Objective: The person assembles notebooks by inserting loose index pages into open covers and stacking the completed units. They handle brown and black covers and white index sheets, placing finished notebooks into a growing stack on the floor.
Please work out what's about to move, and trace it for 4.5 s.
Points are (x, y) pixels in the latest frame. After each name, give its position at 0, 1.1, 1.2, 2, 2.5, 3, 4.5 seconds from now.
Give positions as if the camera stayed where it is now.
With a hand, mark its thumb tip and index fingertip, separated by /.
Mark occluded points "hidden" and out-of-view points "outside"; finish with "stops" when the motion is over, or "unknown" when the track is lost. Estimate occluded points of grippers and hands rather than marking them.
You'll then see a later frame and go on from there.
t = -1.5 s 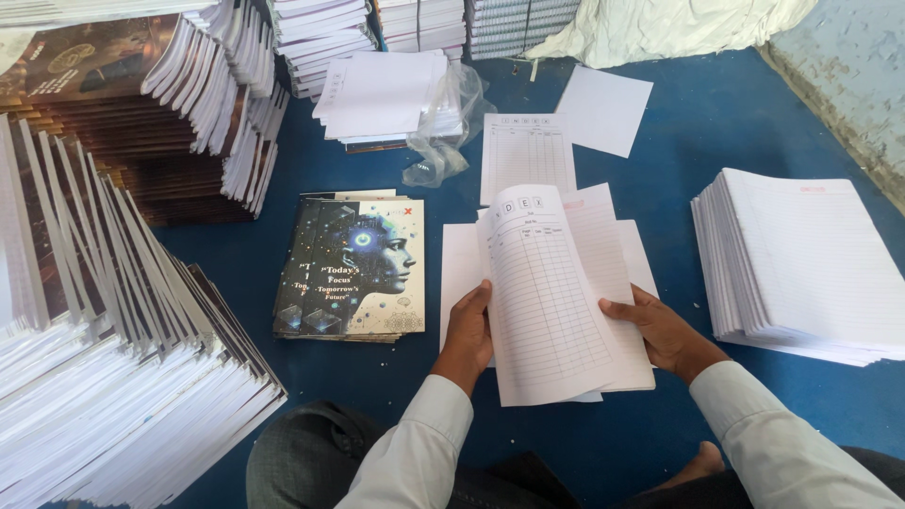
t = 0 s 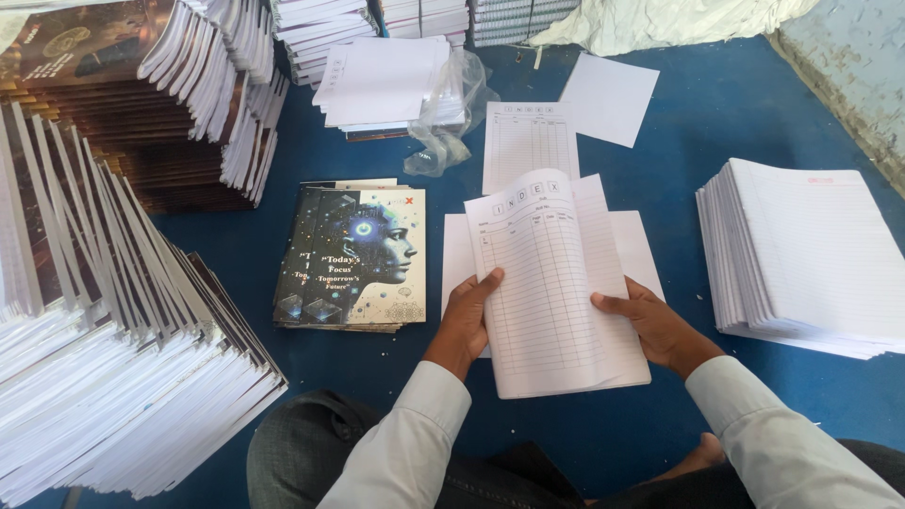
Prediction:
index sheet folded around ruled pages: (556, 286) (550, 280) (549, 277) (546, 279) (556, 271) (560, 276) (595, 273)
black and cream notebook cover with a face: (363, 257) (363, 257) (363, 257) (363, 257) (364, 256) (380, 261) (521, 252)
left hand: (499, 270)/(508, 270) (507, 262)/(519, 257) (501, 260)/(512, 255) (488, 262)/(495, 260) (438, 293)/(397, 275) (419, 275)/(415, 283) (473, 268)/(450, 261)

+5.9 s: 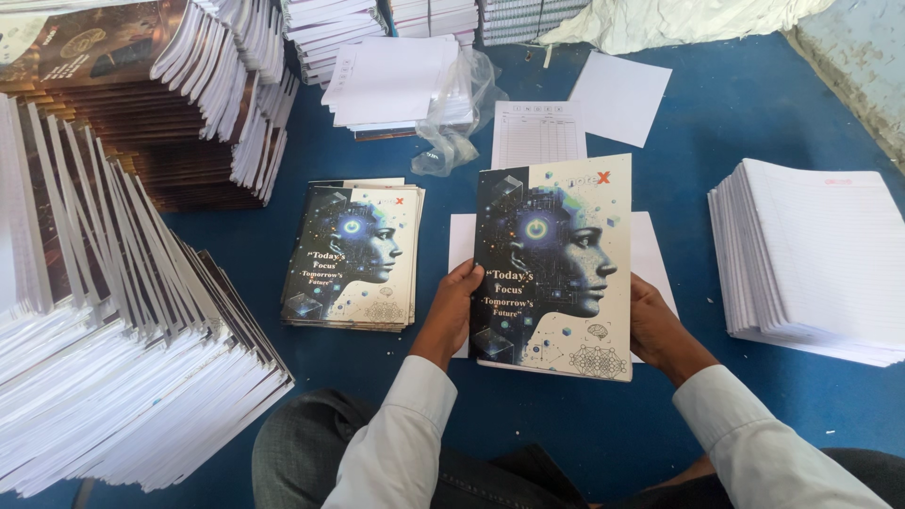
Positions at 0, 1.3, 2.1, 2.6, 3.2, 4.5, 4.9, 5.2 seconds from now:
black and cream notebook cover with a face: (553, 269) (539, 259) (335, 71) outside outside outside stops
left hand: (481, 267)/(495, 260) (478, 268)/(481, 256) (395, 256)/(412, 263) (399, 251)/(419, 254) (400, 245)/(422, 248) (453, 289)/(453, 292) stops
right hand: (601, 295)/(588, 273) (615, 263)/(588, 268) (468, 158)/(445, 136) outside outside/(60, 263) (445, 271)/(454, 274) (478, 363)/(483, 327) (478, 354)/(481, 335)

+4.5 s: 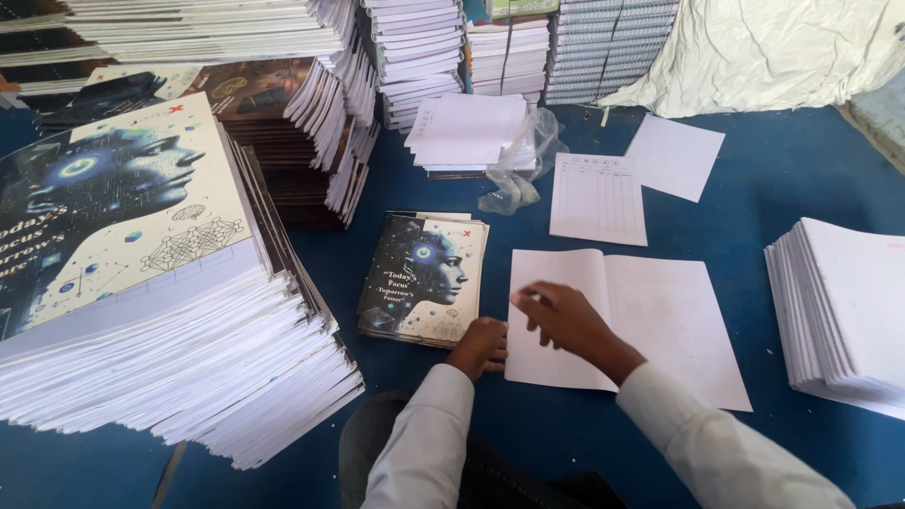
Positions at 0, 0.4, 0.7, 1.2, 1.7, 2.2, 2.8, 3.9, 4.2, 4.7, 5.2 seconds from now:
bundle of ruled white pages: (863, 297) (863, 297) (863, 297) (863, 297) (863, 297) (863, 297) (863, 297) outside outside outside (784, 285)
left hand: (510, 319)/(507, 323) (507, 326)/(500, 328) (509, 321)/(507, 327) (511, 319)/(507, 326) (532, 318)/(520, 331) (531, 335)/(525, 338) (525, 334)/(522, 336) (517, 336)/(515, 338) (516, 336)/(515, 340) (524, 328)/(522, 331) (527, 318)/(530, 317)
right hand: (512, 298)/(516, 302) (531, 392)/(536, 358) (531, 383)/(535, 366) (543, 361)/(548, 366) (539, 374)/(542, 375) (651, 331)/(658, 320) (812, 333)/(854, 322) (870, 332)/outside (836, 337)/outside (894, 324)/(904, 328) (730, 325)/(735, 316)

